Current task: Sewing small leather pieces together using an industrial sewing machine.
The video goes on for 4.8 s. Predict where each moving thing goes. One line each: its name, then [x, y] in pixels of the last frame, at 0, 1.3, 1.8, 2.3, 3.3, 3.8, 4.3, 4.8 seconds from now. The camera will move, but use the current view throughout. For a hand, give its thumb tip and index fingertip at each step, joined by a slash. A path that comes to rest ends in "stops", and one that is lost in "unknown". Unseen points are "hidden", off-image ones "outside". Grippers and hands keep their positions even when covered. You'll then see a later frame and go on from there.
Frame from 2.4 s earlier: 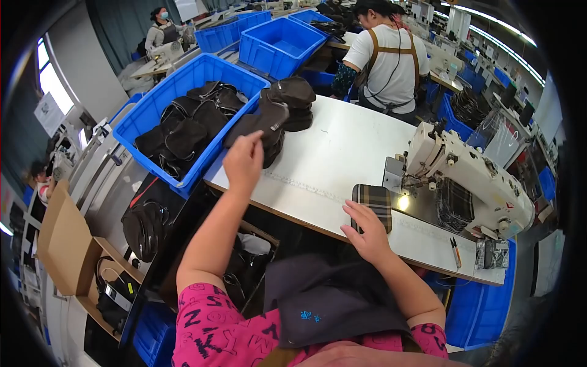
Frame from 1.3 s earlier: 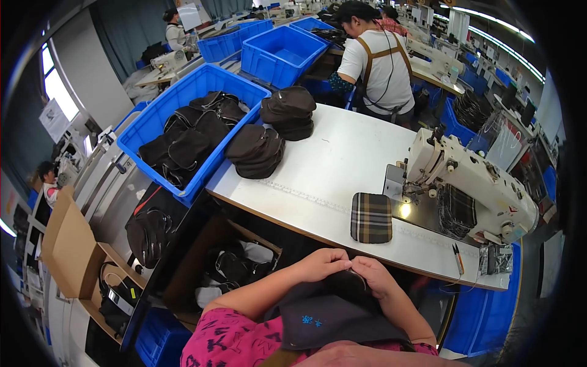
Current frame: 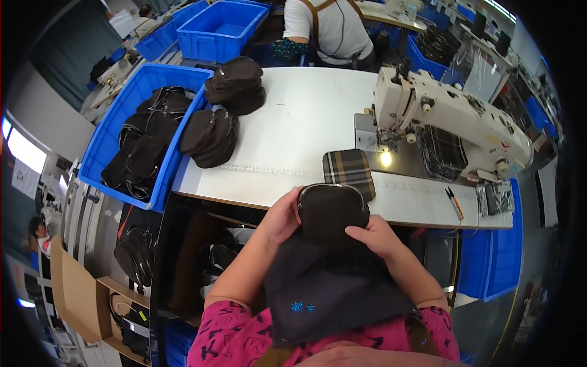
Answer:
dark brown zippered pouch piece: [332, 216] [338, 210] [340, 178] [347, 176] [343, 175] [347, 174] stops
plaid fabric panel: [349, 174] [349, 174] [357, 185] [366, 195] [365, 173] [366, 171] hidden hidden
left hand: [294, 185]/[314, 190] [341, 185]/[336, 188] [358, 152]/[355, 154] [363, 155]/[362, 156] [356, 156]/[350, 150] [364, 157]/[364, 153] [361, 154]/[361, 151] [364, 156]/[361, 149]
right hand: [346, 230]/[339, 230] [367, 198]/[363, 200] [369, 193]/[367, 173] [375, 169]/[375, 163] [373, 200]/[370, 188] [372, 201]/[368, 188] [377, 202]/[375, 188] [376, 205]/[374, 190]

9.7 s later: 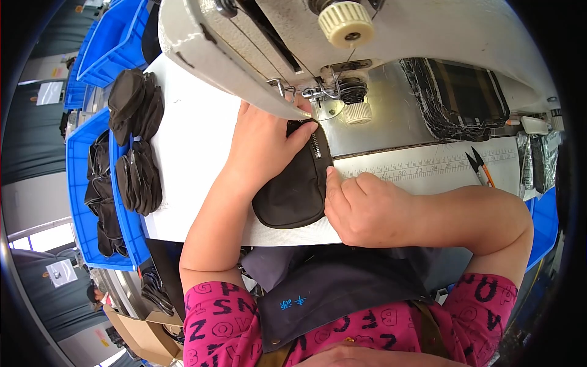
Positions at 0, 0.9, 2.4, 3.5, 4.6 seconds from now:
dark brown zippered pouch piece: [293, 179] [287, 136] [279, 108] [277, 110] [274, 96]
left hand: [312, 124]/[299, 107] [302, 78]/[306, 55] [319, 145]/[311, 105] [315, 142]/[326, 122] [314, 123]/[317, 105]
right hand: [346, 204]/[340, 182] [348, 154]/[344, 145] [334, 129]/[329, 115] [351, 158]/[339, 143] [351, 142]/[327, 121]

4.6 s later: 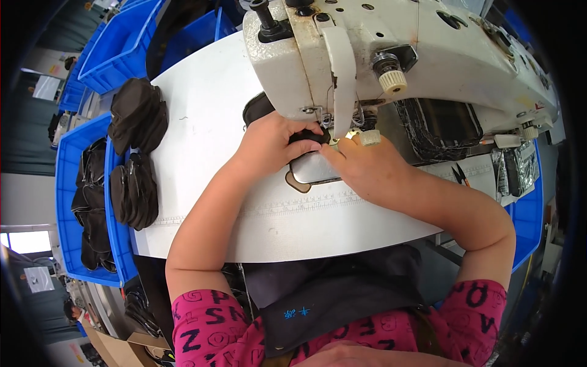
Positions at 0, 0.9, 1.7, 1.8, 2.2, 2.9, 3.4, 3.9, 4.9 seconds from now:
left hand: [316, 148]/[318, 133] [307, 140]/[310, 122] [305, 139]/[308, 123] [304, 139]/[307, 123] [302, 136]/[305, 126] [301, 132]/[308, 126] [306, 139]/[312, 135] [304, 140]/[310, 130] [309, 139]/[310, 131]
right hand: [346, 167]/[327, 148] [333, 133]/[330, 125] [324, 135]/[319, 121] [323, 133]/[314, 118] [324, 136]/[312, 121] [340, 170]/[323, 146] [341, 169]/[334, 156] [339, 172]/[335, 159] [345, 166]/[327, 144]

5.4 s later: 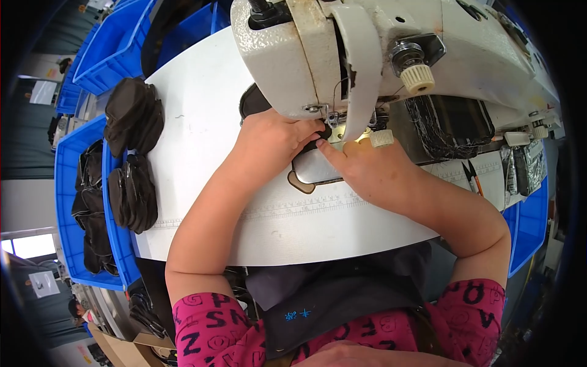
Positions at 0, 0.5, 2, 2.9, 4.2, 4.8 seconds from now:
dark brown zippered pouch piece: [275, 115] [275, 115] [274, 146] [274, 144] [278, 145] [288, 155]
left hand: [308, 137]/[316, 128] [312, 138]/[315, 130] [319, 135]/[316, 127] [311, 146]/[318, 135] [305, 174]/[325, 147] [306, 144]/[306, 137]
right hand: [350, 164]/[327, 141] [350, 167]/[328, 143] [357, 166]/[336, 146] [359, 172]/[342, 149] [344, 181]/[340, 173] [356, 166]/[333, 139]

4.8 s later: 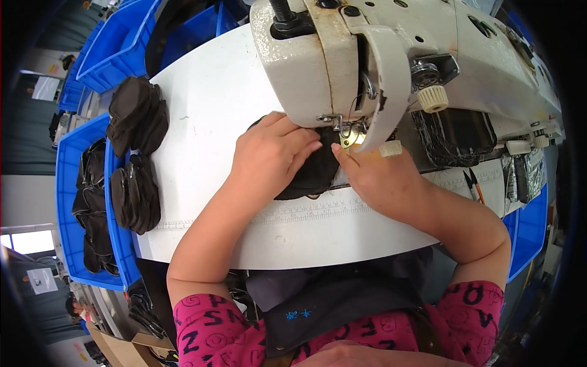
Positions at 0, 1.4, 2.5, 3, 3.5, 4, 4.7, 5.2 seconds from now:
dark brown zippered pouch piece: [295, 160] [279, 142] [284, 156] [280, 155] [282, 152] [282, 150] [284, 146] [284, 139]
left hand: [314, 150]/[314, 142] [298, 153]/[307, 145] [315, 172]/[329, 146] [313, 170]/[326, 155] [319, 174]/[338, 141] [323, 170]/[334, 152] [329, 162]/[334, 146] [309, 164]/[320, 143]
right hand: [361, 172]/[340, 145] [339, 183]/[335, 173] [339, 198]/[337, 186] [346, 200]/[346, 188] [349, 195]/[348, 187] [349, 199]/[341, 175] [348, 198]/[340, 176] [347, 191]/[338, 164]

